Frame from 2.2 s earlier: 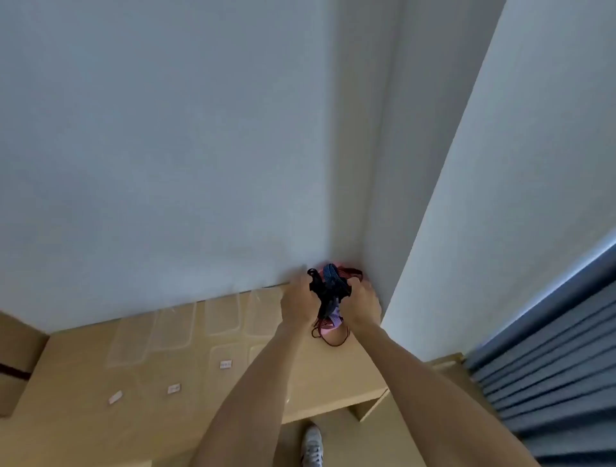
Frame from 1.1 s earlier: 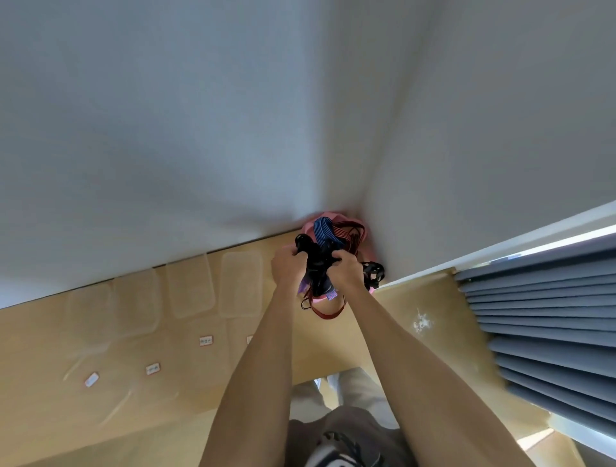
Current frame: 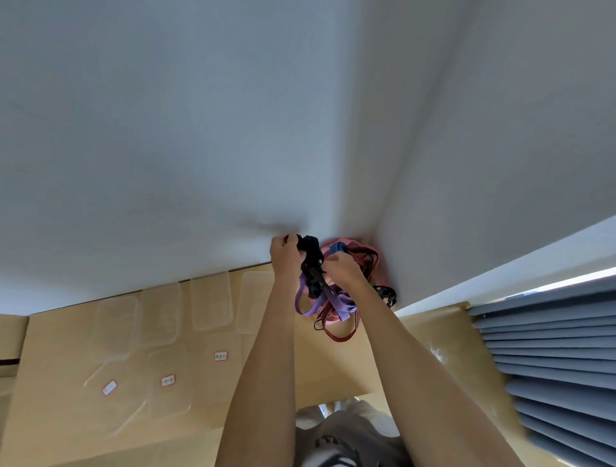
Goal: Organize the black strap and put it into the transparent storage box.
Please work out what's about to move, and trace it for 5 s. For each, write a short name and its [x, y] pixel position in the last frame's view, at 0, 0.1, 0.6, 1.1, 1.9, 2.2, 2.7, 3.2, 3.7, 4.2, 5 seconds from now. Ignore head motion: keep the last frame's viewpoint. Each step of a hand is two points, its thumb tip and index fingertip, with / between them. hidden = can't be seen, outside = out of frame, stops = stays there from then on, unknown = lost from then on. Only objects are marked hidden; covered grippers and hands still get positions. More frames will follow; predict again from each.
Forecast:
black strap with hooks: [312, 262] [309, 266] [305, 277] [290, 267] [293, 270] [304, 272] [292, 218] [297, 239] [313, 263] [297, 253] [303, 256]
left hand: [294, 240]/[295, 240] [292, 247]/[294, 247] [292, 271]/[294, 271] [281, 217]/[282, 216] [264, 240]/[258, 231] [309, 292]/[310, 284] [269, 199]/[275, 200] [284, 237]/[297, 222] [272, 254]/[278, 254] [301, 263]/[268, 233] [294, 219]/[303, 213]
right hand: [325, 268]/[326, 274] [323, 274]/[329, 278] [311, 292]/[319, 272] [299, 268]/[291, 264] [293, 242]/[300, 266] [297, 248]/[304, 256] [294, 246]/[305, 236] [311, 245]/[311, 234] [331, 250]/[328, 253] [298, 237]/[304, 244] [296, 256]/[286, 232]

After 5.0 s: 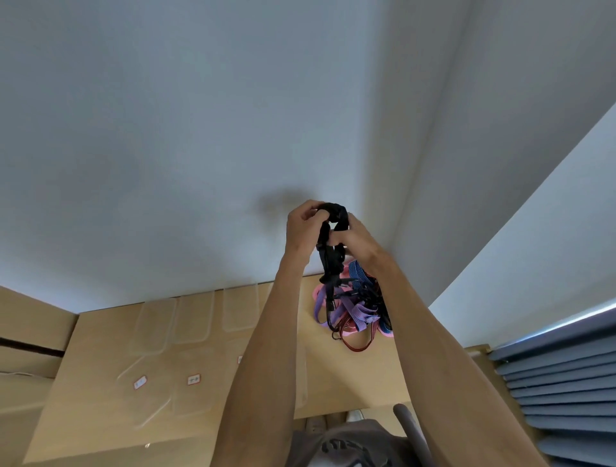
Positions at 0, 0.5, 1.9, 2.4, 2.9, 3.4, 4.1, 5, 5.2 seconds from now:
black strap with hooks: [331, 246] [315, 242] [171, 405] [141, 390] [143, 381] [148, 381] [140, 388] stops
black strap with hooks: [401, 306] [401, 306] [401, 306] [401, 306] [401, 306] [401, 306] [401, 306] [374, 295] [371, 301]
left hand: [325, 216]/[333, 212] [329, 283]/[328, 289] [136, 424]/[148, 413] [100, 409]/[104, 405] [108, 397]/[110, 405] [113, 388]/[102, 400] [166, 373]/[174, 351] [358, 286]/[360, 284] [360, 289]/[359, 289]
right hand: [326, 243]/[319, 226] [307, 242]/[303, 236] [149, 400]/[149, 411] [111, 401]/[122, 392] [119, 391]/[126, 381] [131, 388]/[137, 386] [213, 396]/[226, 380] [380, 303]/[381, 292] [373, 303]/[374, 293]

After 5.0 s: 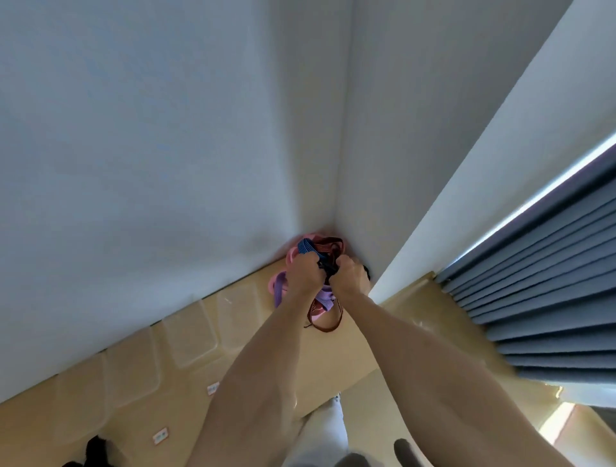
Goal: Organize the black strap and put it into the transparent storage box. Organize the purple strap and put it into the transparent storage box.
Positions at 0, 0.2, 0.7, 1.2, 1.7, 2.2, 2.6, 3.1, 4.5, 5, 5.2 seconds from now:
black strap with hooks: [330, 267] [328, 270] [326, 261] [317, 300] [194, 430] outside outside outside outside stops
left hand: [314, 268]/[316, 265] [316, 269]/[315, 268] [322, 253]/[325, 242] [315, 283]/[310, 258] outside outside outside outside [125, 458]/[130, 428] [258, 351]/[269, 350] [292, 308]/[300, 306]
right hand: [341, 279]/[339, 266] [333, 279]/[331, 267] [336, 265]/[331, 255] [316, 308]/[313, 306] outside outside outside outside [166, 465]/[178, 427] [346, 339]/[334, 326] [338, 324]/[333, 319]

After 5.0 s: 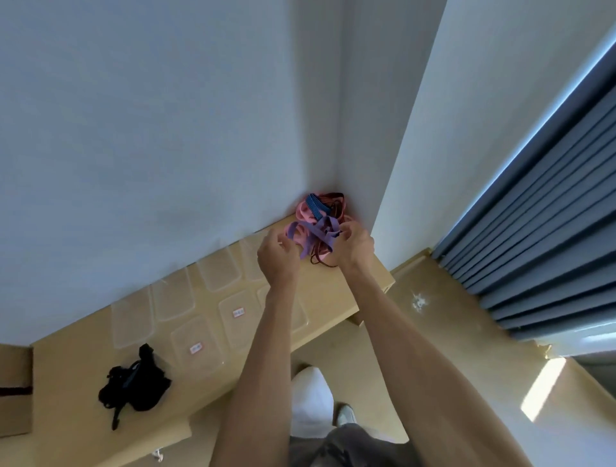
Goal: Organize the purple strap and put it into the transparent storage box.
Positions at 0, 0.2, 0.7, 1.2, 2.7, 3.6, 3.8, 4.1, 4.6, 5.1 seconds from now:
purple strap with hooks: [316, 232] [316, 232] [318, 232] [325, 228] [293, 176] [298, 149] [290, 169] [289, 152] [317, 175] [332, 201]
left hand: [281, 240]/[289, 241] [304, 227]/[310, 228] [315, 218]/[315, 225] [321, 206]/[323, 198] [279, 204]/[281, 208] [295, 153]/[292, 148] [296, 127]/[302, 116] [294, 123]/[288, 103] [306, 215]/[309, 218] [331, 237]/[324, 231]
right hand: [346, 236]/[337, 230] [340, 241]/[336, 236] [322, 225]/[336, 225] [343, 227]/[343, 226] [306, 147]/[298, 145] [334, 140]/[341, 120] [298, 151]/[289, 120] [280, 155]/[280, 148] [312, 170]/[316, 166] [328, 187]/[328, 188]

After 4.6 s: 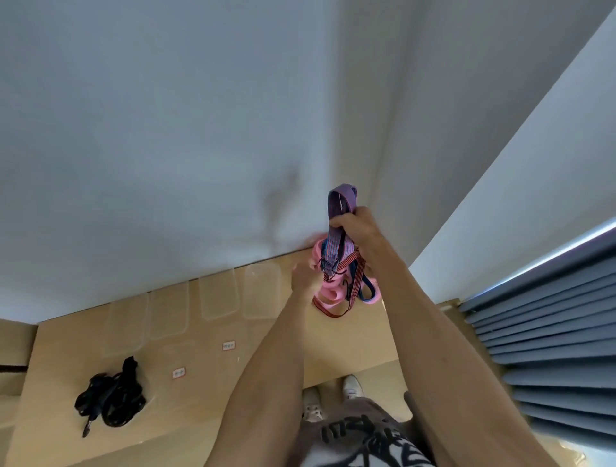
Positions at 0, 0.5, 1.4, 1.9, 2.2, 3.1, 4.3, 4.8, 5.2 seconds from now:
purple strap with hooks: [340, 223] [350, 255] [334, 224] [340, 183] [366, 206] [344, 220] [287, 327] [249, 388] [159, 388]
left hand: [316, 270]/[320, 271] [341, 297]/[335, 286] [323, 228]/[336, 235] [328, 266]/[327, 266] [325, 261]/[328, 262] [304, 238]/[308, 241] [258, 353]/[260, 351] [235, 392]/[239, 395] [152, 389]/[156, 388]
right hand: [331, 226]/[336, 224] [345, 251]/[345, 249] [331, 229]/[328, 228] [336, 169]/[335, 164] [360, 197]/[356, 195] [337, 219]/[335, 219] [273, 328]/[282, 331] [238, 379]/[251, 374] [154, 377]/[166, 380]

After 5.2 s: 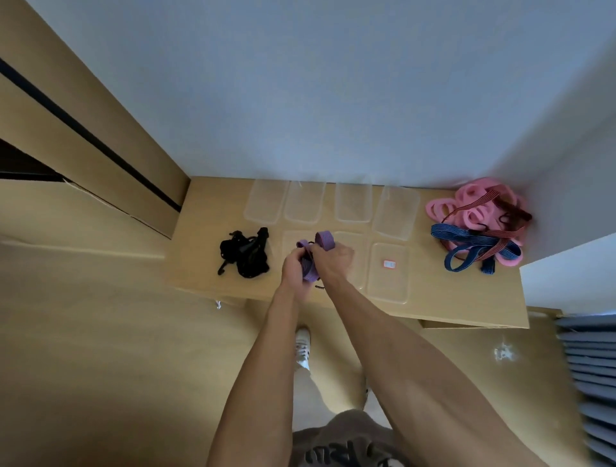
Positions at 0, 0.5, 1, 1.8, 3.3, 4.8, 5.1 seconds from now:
purple strap with hooks: [314, 255] [292, 255] [298, 251] [295, 245] [303, 268] [300, 262] [299, 230]
left hand: [307, 254]/[315, 253] [286, 260]/[285, 260] [292, 256]/[296, 255] [284, 248]/[282, 259] [300, 237]/[298, 238] [310, 235]/[307, 239] [296, 205]/[291, 209]
right hand: [312, 244]/[319, 251] [291, 240]/[303, 251] [309, 241]/[311, 247] [310, 240]/[306, 247] [343, 260]/[347, 255] [288, 271]/[285, 264] [293, 255]/[293, 255]

